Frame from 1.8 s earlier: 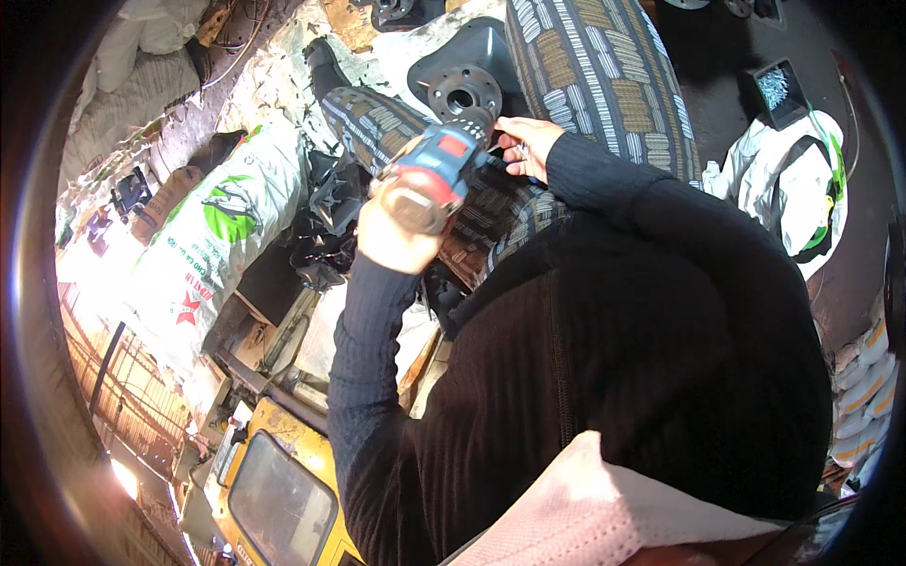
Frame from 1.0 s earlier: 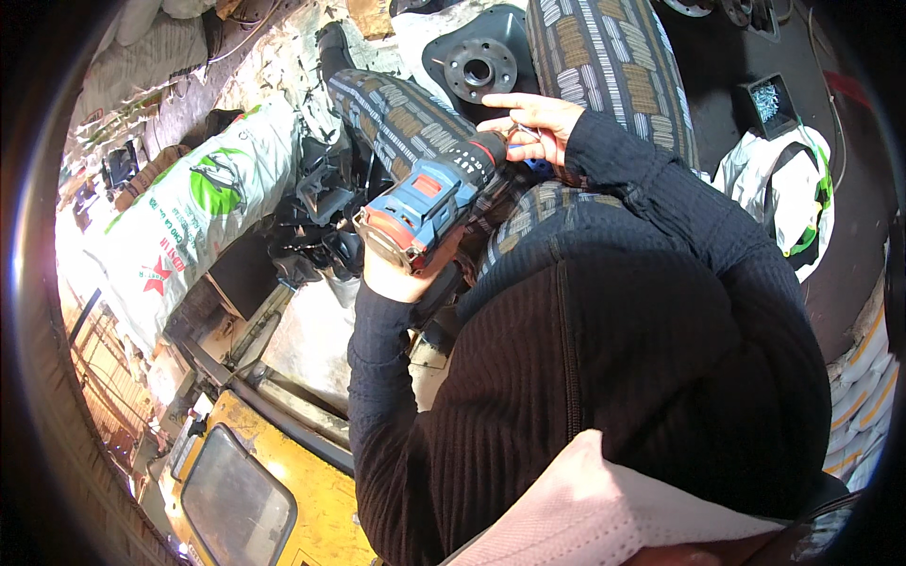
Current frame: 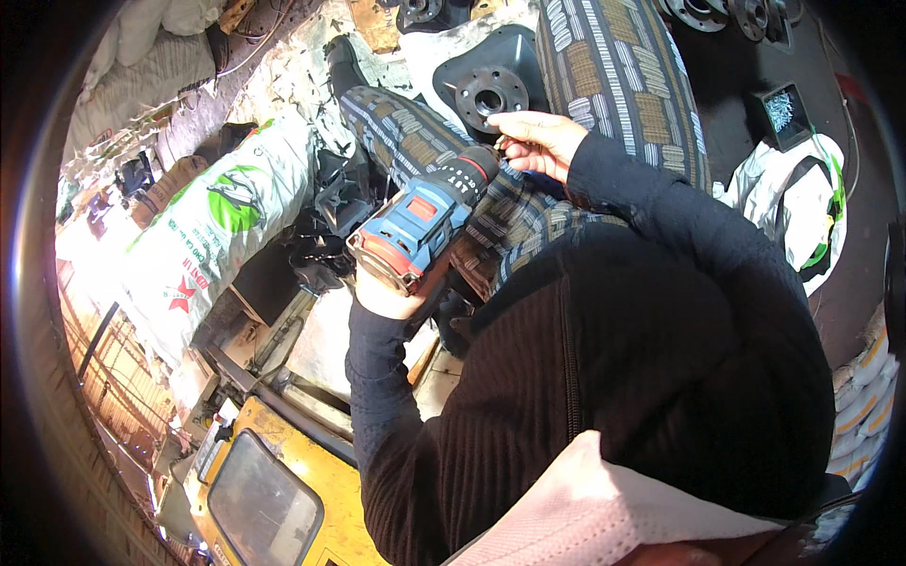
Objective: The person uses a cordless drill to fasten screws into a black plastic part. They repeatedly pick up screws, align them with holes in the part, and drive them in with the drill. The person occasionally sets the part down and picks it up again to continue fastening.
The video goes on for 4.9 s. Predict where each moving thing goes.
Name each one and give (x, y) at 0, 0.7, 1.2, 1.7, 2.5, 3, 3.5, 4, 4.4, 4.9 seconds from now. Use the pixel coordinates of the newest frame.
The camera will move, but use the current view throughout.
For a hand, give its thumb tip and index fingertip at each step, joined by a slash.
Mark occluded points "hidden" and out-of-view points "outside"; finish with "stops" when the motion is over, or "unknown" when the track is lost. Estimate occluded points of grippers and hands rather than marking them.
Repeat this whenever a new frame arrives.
blue and red cordless drill: (420, 222) (431, 144) (448, 149) (458, 190) (508, 231) (508, 231) (508, 231) (508, 231) (508, 231) (521, 219)
black plastic horn with flange: (488, 85) (490, 92) (491, 97) (496, 80) (392, 25) (374, 63) stops
black square plastic horn: hidden hidden hidden hidden hidden (328, 203) (482, 67) (499, 71) (485, 78) (485, 78)
round black flange with holes: hidden hidden hidden hidden hidden hidden (742, 2) outside (480, 84) (487, 74)
left hand: (444, 235)/(442, 211) (434, 168)/(436, 137) (444, 165)/(449, 122) (457, 222)/(436, 176) (408, 189)/(389, 182) (325, 216)/(323, 214) (428, 77)/(427, 73) (467, 103)/(443, 88) (428, 160)/(399, 134) (516, 249)/(489, 196)
right hand: (510, 124)/(497, 130) (510, 121)/(512, 141) (512, 128)/(514, 153) (515, 94)/(518, 108) (402, 3)/(397, 6) outside (745, 16)/(748, 13) outside (494, 95)/(502, 85) (501, 87)/(504, 74)

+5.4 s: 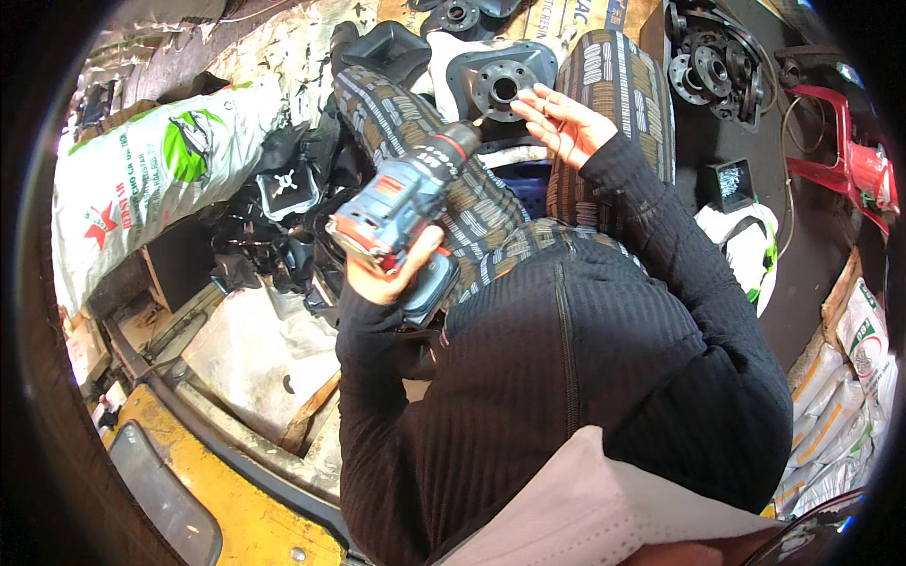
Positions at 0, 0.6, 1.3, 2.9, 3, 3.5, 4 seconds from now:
blue and red cordless drill: (403, 198) (443, 199) (435, 169) (393, 78) (394, 78) (409, 88) (417, 92)
round black flange with holes: (503, 89) (503, 89) (502, 94) (478, 102) (478, 102) (488, 109) (490, 109)
left hand: (435, 242)/(418, 212) (482, 224)/(465, 180) (461, 198)/(455, 130) (423, 105)/(408, 87) (425, 106)/(410, 86) (438, 116)/(434, 84) (450, 122)/(430, 90)
right hand: (553, 103)/(533, 90) (534, 102)/(516, 103) (546, 111)/(527, 110) (497, 91)/(496, 100) (496, 91)/(496, 100) (506, 106)/(513, 116) (508, 105)/(515, 111)

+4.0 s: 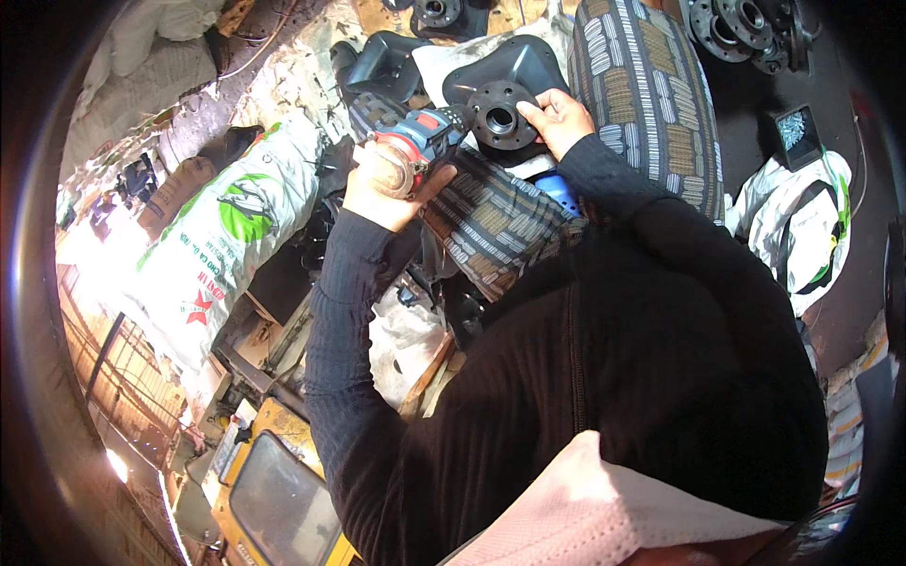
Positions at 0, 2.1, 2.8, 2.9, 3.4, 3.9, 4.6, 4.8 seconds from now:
blue and red cordless drill: (415, 146) (478, 191) (486, 176) (487, 193) (478, 270) (474, 268) (429, 211) (432, 205)
left hand: (451, 179)/(424, 143) (495, 225)/(484, 183) (517, 210)/(498, 170) (515, 225)/(500, 191) (515, 293)/(500, 268) (503, 295)/(495, 263) (466, 236)/(451, 212) (468, 229)/(455, 202)
right hand: (519, 107)/(530, 107) (524, 142)/(523, 142) (520, 131)/(517, 142) (534, 134)/(522, 131) (556, 173)/(535, 120) (553, 189)/(498, 152) (534, 124)/(518, 90) (535, 124)/(517, 95)

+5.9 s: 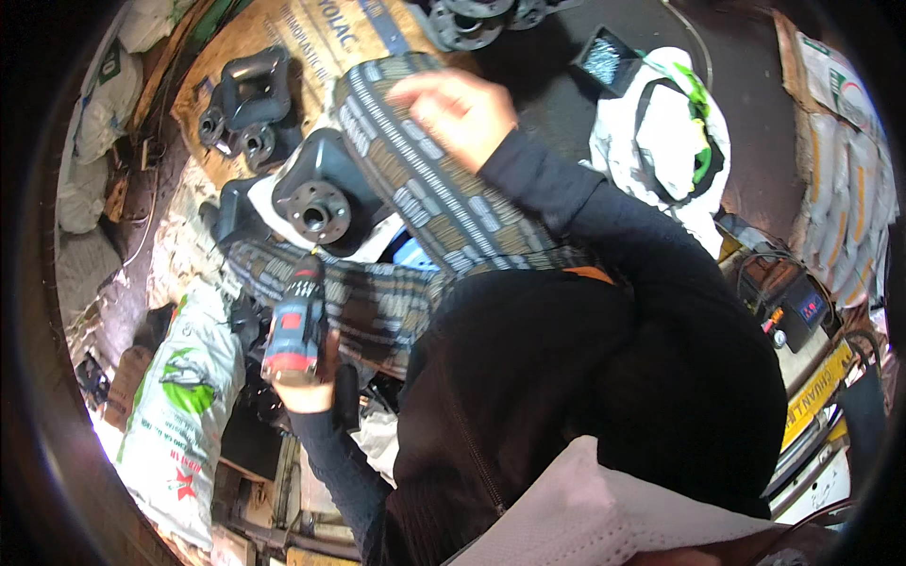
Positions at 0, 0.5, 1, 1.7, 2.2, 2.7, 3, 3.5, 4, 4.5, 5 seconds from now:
blue and red cordless drill: (297, 323) (343, 357) (342, 356) (336, 377) (356, 376) (336, 374) (292, 341) (268, 276) (274, 260) (300, 313) (394, 324)
black square plastic horn: (326, 191) (326, 191) (326, 191) (326, 191) (326, 191) (326, 191) (326, 191) (320, 188) (318, 192) (322, 181) (241, 151)
round black flange with holes: (317, 212) (317, 212) (317, 212) (317, 212) (317, 212) (317, 212) (317, 212) (326, 214) (320, 217) (320, 206) (206, 176)
small black tray of screws: (606, 59) (598, 62) (540, 110) (545, 103) (547, 114) (547, 114) (547, 114) (547, 114) (547, 114) (547, 114) hidden
left hand: (330, 332)/(305, 316) (376, 354)/(343, 343) (371, 350)/(340, 340) (375, 361)/(349, 352) (405, 358)/(338, 331) (384, 361)/(327, 334) (335, 322)/(316, 310) (314, 288)/(286, 269) (315, 281)/(290, 250) (340, 310)/(311, 285) (416, 334)/(370, 296)
right hand: (430, 121)/(414, 107) (574, 69)/(575, 69) (523, 111)/(531, 98) (534, 97)/(540, 95) (355, 196)/(346, 199) (346, 219)/(344, 219) (350, 195)/(341, 161) (339, 191)/(320, 175) (339, 197)/(321, 181) (336, 180)/(336, 163) (228, 138)/(237, 122)

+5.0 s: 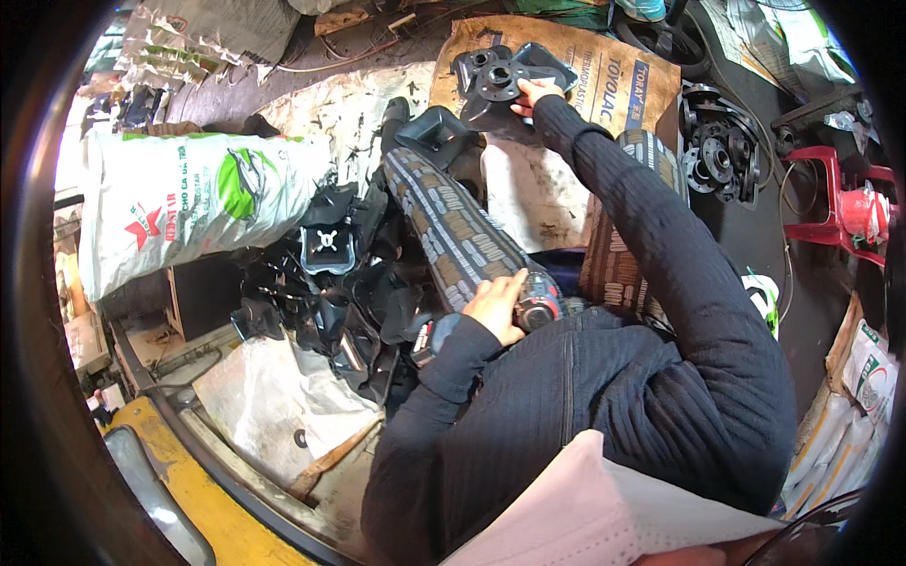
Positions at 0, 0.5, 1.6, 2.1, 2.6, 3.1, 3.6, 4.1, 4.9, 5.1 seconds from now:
blue and red cordless drill: (527, 301) (540, 302) hidden hidden hidden (521, 309) (515, 329) stops
round black flange with holes: (500, 81) (473, 96) stops
black square plastic horn: hidden hidden hidden hidden hidden hidden hidden (400, 289) (474, 164) (548, 169)
small black tray of screws: hidden hidden (733, 267) (733, 282) (694, 266) (705, 267) (696, 257) (697, 267) stops
left hand: (519, 329)/(520, 270) (570, 227)/(577, 196) (694, 246)/(701, 228) (701, 254)/(705, 239) (600, 255)/(602, 222) (502, 332)/(483, 288) (404, 295)/(406, 282) (429, 307)/(415, 283) (440, 198)/(423, 193) (544, 178)/(532, 167)
right hand: (516, 83)/(523, 82) (702, 191)/(710, 183) (709, 283)/(704, 287) (706, 290)/(703, 291) (681, 279)/(680, 287) (673, 275)/(687, 258) (684, 262)/(690, 251) (698, 269)/(700, 261) (703, 264)/(698, 264) (697, 260)/(691, 262)

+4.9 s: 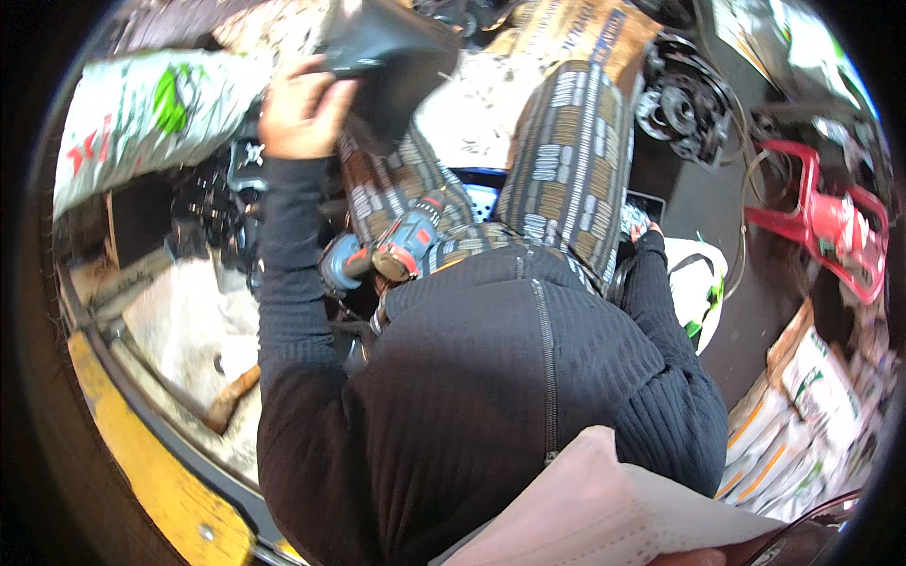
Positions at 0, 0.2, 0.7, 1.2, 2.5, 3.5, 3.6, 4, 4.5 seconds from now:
black square plastic horn: (389, 64) (482, 84) (470, 101) (465, 100) (461, 92) stops
round black flange with holes: hidden hidden hidden hidden (603, 59) (459, 91) stops
handful of silver screws: hidden hidden (633, 226) (631, 228) (684, 219) (544, 120) (540, 124) (530, 120) (516, 138)
left hand: (343, 95)/(327, 89) (474, 91)/(462, 79) (458, 111)/(453, 95) (452, 107)/(444, 93) (596, 68)/(600, 56) (533, 124)/(527, 101) (525, 120)/(521, 104) (532, 149)/(539, 133) (383, 123)/(379, 112)
right hand: (650, 222)/(644, 221) (644, 216)/(637, 217) (646, 219)/(644, 214) (641, 226)/(643, 218) (707, 198)/(699, 222) (560, 86)/(561, 106) (553, 87)/(547, 100) (534, 90)/(511, 93) (510, 103)/(482, 95)

